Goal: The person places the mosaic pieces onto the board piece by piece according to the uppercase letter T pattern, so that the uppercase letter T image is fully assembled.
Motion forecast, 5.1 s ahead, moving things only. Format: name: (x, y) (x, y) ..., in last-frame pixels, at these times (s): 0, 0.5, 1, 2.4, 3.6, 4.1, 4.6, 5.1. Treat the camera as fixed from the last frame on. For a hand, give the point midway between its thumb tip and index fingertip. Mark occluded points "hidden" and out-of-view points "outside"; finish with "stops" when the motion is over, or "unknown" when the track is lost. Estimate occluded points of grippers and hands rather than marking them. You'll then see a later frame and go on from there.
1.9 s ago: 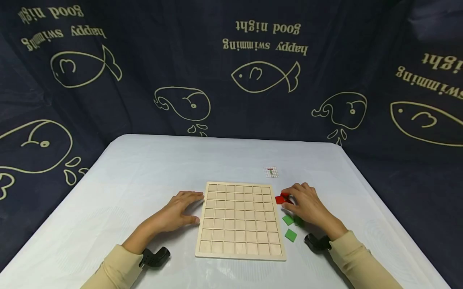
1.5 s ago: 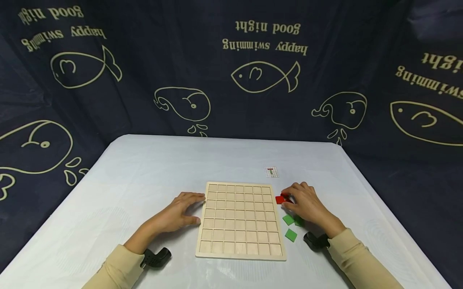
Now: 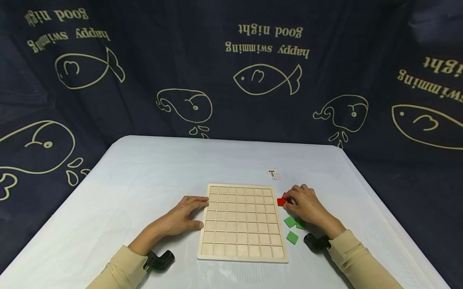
red square mosaic tile: (281, 202) (280, 200) (273, 199) (256, 197) (242, 194) (236, 192) (233, 194) (233, 196)
right hand: (285, 203) (284, 202) (277, 200) (260, 199) (244, 196) (239, 194) (236, 196) (235, 198)

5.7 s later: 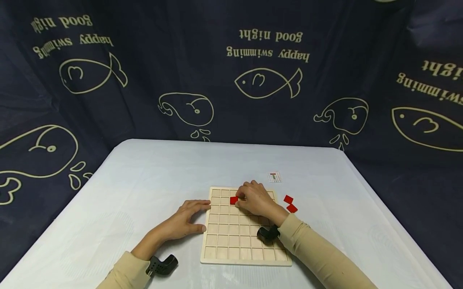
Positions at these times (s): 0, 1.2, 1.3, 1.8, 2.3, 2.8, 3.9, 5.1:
right hand: (237, 202) (236, 204) (236, 204) (236, 203) (240, 198) (249, 196) (261, 196) (276, 196)

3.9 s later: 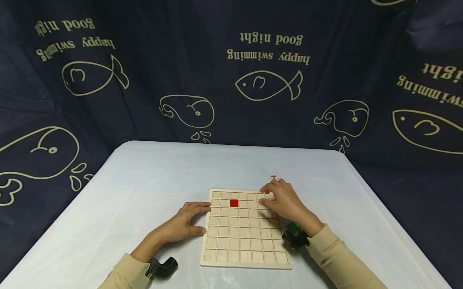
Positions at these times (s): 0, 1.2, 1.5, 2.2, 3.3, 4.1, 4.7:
right hand: (261, 198) (276, 198) (282, 199) (291, 206) (293, 214) (299, 215) (299, 214)

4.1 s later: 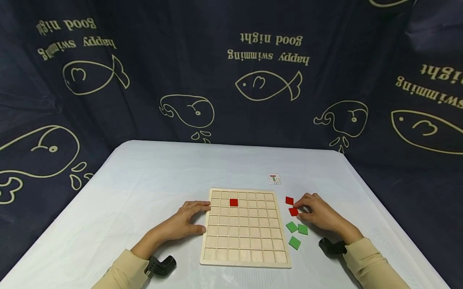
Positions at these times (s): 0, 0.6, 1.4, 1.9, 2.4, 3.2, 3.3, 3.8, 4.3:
red square mosaic tile: (294, 212) (294, 211) (287, 204) (277, 202) (269, 201) (258, 200) (256, 200) (252, 200) (248, 200)
right hand: (298, 214) (298, 214) (291, 207) (281, 204) (272, 202) (261, 202) (260, 202) (254, 202) (250, 202)

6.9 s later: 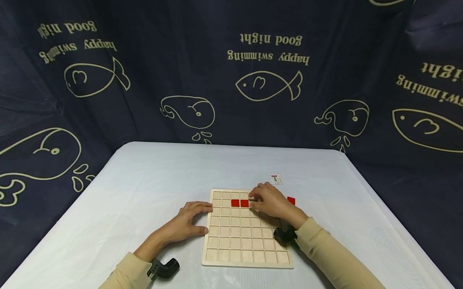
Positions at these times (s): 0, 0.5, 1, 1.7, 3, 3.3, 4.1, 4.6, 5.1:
right hand: (250, 203) (259, 201) (266, 199) (279, 199) (292, 202) stops

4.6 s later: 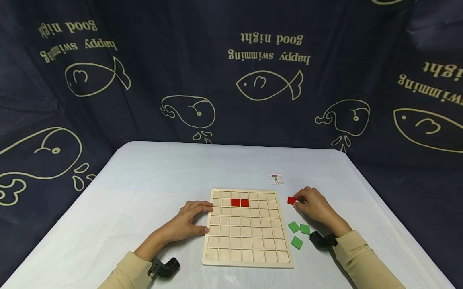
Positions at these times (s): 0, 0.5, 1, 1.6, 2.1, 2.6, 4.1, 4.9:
red square mosaic tile: (292, 201) (292, 201) (287, 199) (277, 197) (269, 197) (264, 198) (254, 203) (254, 204)
right hand: (296, 203) (295, 202) (291, 202) (281, 200) (274, 200) (268, 199) (257, 206) (256, 206)

